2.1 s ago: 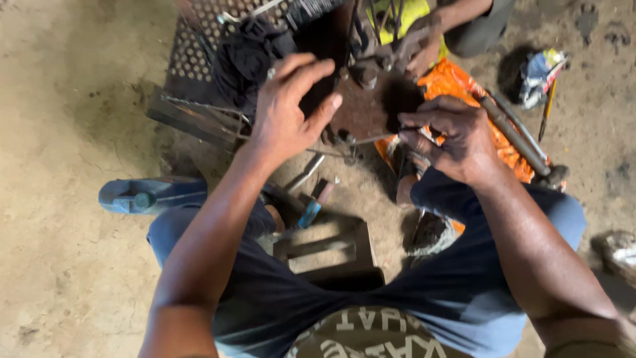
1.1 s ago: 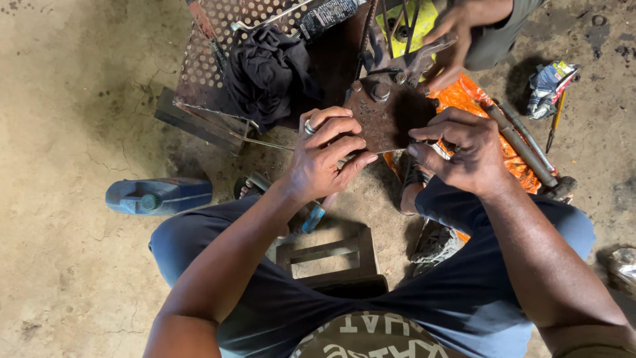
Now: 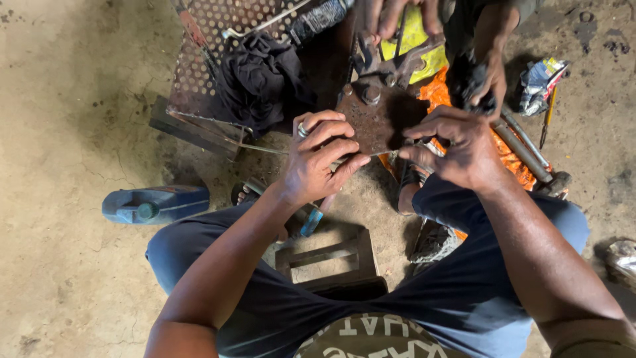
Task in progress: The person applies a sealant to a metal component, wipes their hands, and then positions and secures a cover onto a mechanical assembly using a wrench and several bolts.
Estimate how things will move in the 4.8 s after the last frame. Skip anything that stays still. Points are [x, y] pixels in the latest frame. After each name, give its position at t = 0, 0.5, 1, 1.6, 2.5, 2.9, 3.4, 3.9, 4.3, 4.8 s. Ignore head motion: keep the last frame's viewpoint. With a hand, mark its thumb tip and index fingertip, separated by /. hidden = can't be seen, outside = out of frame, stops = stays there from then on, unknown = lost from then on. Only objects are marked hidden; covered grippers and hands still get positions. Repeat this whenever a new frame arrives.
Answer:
right hand: [404, 155]/[409, 135] [405, 153]/[412, 136] [406, 155]/[410, 137] [405, 155]/[408, 138] [405, 155]/[409, 138] [405, 156]/[411, 137] [405, 155]/[408, 139] [404, 152]/[412, 143] [398, 149]/[420, 142] [482, 79]/[488, 98]

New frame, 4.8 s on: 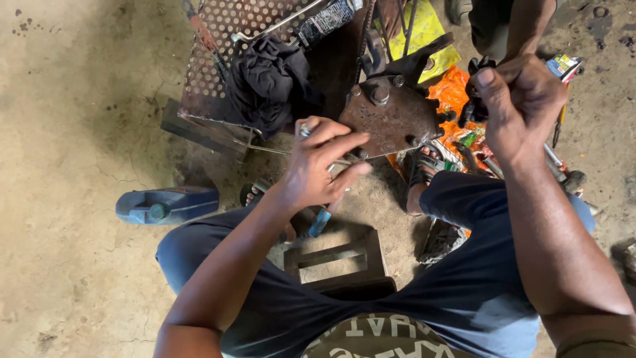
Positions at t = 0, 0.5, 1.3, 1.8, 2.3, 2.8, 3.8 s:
small hex bolt: [363, 154] [359, 156] hidden hidden [349, 153] stops
left hand: [362, 164]/[360, 145] [370, 165]/[360, 150] [367, 160]/[362, 151] [349, 168]/[372, 150] [359, 110]/[348, 95] [358, 85]/[342, 81] [253, 42]/[252, 35]
right hand: [483, 77]/[490, 95] [491, 67]/[494, 88] [416, 89]/[421, 74] [405, 92]/[399, 75] [399, 85]/[401, 73] [408, 78]/[410, 65] [478, 47]/[478, 43]

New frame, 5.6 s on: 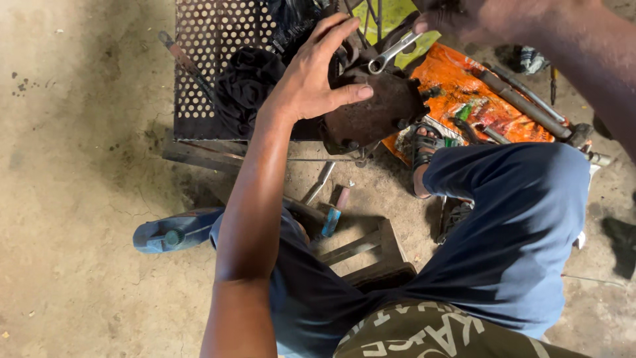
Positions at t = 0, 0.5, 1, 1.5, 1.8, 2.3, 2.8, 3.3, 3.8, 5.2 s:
silver ring wrench: [420, 32] [418, 127] [419, 32] [414, 28] [415, 27] [424, 43] [437, 102] [406, 129] [460, 85] [458, 90]
left hand: [369, 95]/[354, 22] [369, 96]/[358, 26] [370, 106]/[356, 23] [372, 102]/[355, 24] [373, 102]/[357, 25] [374, 101]/[356, 30] [371, 102]/[357, 34] [371, 102]/[356, 34] [372, 103]/[357, 31] [379, 107]/[360, 49]
right hand: [436, 10]/[437, 12] [413, 113]/[404, 114] [418, 30]/[423, 24] [411, 27]/[415, 19] [417, 34]/[426, 32] [422, 40]/[422, 31] [446, 110]/[455, 129] [414, 133]/[409, 152] [458, 87]/[462, 85] [473, 102]/[471, 94]

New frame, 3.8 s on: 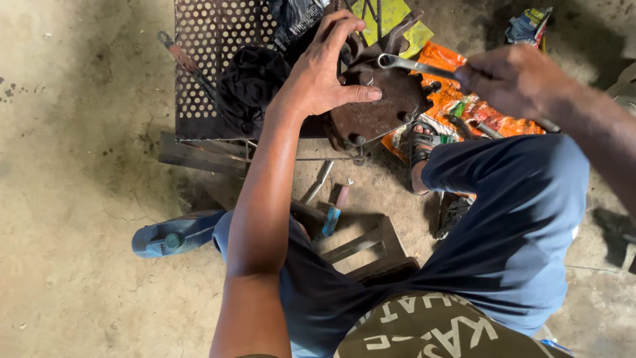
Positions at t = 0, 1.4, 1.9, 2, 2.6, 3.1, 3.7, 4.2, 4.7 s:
silver ring wrench: [462, 78] [459, 83] [417, 111] [419, 114] [391, 139] [317, 141] [407, 124] [331, 153] [365, 144]
small hex bolt: hidden hidden [347, 90] [350, 84] [346, 82] [358, 88] [345, 77] stops
left hand: [377, 98]/[360, 26] [383, 102]/[363, 44] [346, 100]/[337, 75] [341, 92]/[337, 80] [346, 74]/[333, 83] [344, 83]/[345, 74] [345, 72]/[343, 75] [345, 78]/[343, 78] [344, 74]/[344, 72]
right hand: [461, 80]/[463, 78] [475, 94]/[473, 86] [434, 117]/[438, 116] [427, 122]/[436, 123] [404, 151]/[396, 165] [296, 162]/[293, 167] [424, 137]/[418, 142] [327, 180]/[320, 186] [385, 180]/[371, 174]

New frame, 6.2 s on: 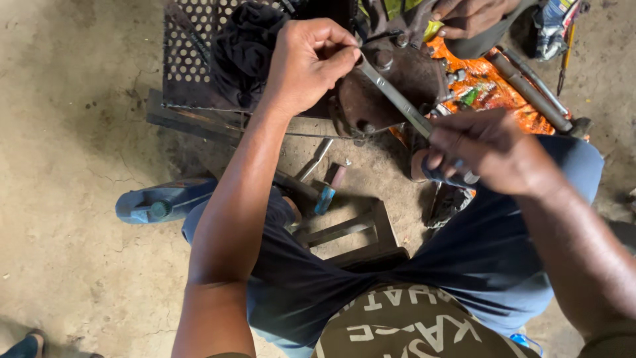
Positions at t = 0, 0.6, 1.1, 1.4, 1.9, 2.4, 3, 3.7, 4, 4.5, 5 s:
silver ring wrench: [411, 115] [349, 132] [402, 118] [389, 125] [396, 119] [371, 125] [344, 124] [501, 100] [513, 108] [506, 115] [504, 121]
large black cloth: [246, 53] [246, 53] [246, 53] [246, 53] [246, 53] [246, 53] [246, 53] [267, 40] [293, 74] [298, 64] [308, 58]
small hex bolt: [358, 57] [353, 55] [356, 56] [353, 58] [360, 55] [363, 52] [362, 54] [367, 47] stops
left hand: [357, 48]/[355, 49] [356, 47]/[355, 49] [355, 47]/[354, 46] [346, 62]/[345, 41] [371, 141]/[335, 77] [374, 126]/[338, 79] [387, 132]/[342, 87] [293, 69]/[275, 64] [339, 103]/[324, 91] [333, 101]/[339, 76] [351, 101]/[345, 94]
right hand: [438, 139]/[428, 148] [348, 168]/[341, 175] [423, 142]/[411, 151] [405, 144]/[388, 149] [408, 137]/[395, 142] [378, 125]/[368, 148] [357, 127]/[333, 148] [509, 111]/[472, 134] [515, 124]/[481, 141] [508, 131]/[475, 144] [506, 134]/[475, 144]

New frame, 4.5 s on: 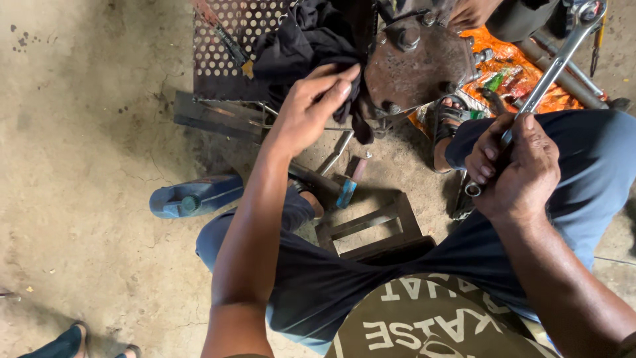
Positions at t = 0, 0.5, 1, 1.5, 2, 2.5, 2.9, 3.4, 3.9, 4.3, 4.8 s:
silver ring wrench: [533, 99] [530, 105] [479, 128] [450, 65] [340, 142] [472, 98] [436, 65] [397, 170] [481, 98] [465, 94] [463, 129]
large black cloth: [310, 55] [321, 46] [301, 22] [289, 55] stops
left hand: [348, 94]/[354, 69] [367, 93]/[361, 87] [297, 53]/[280, 7] [383, 122]/[354, 55] [392, 113]/[361, 62] [397, 117]/[360, 60] [400, 122]/[352, 56] [400, 116]/[354, 57] [401, 113]/[353, 49] [404, 115]/[352, 48] [399, 119]/[349, 49]
right hand: [535, 116]/[498, 131] [533, 120]/[499, 131] [474, 124]/[473, 131] [450, 66]/[467, 62] [350, 134]/[341, 134] [463, 97]/[467, 100] [428, 67]/[439, 58] [397, 153]/[385, 160] [447, 98]/[453, 101] [426, 103]/[439, 105] [459, 131]/[467, 154]

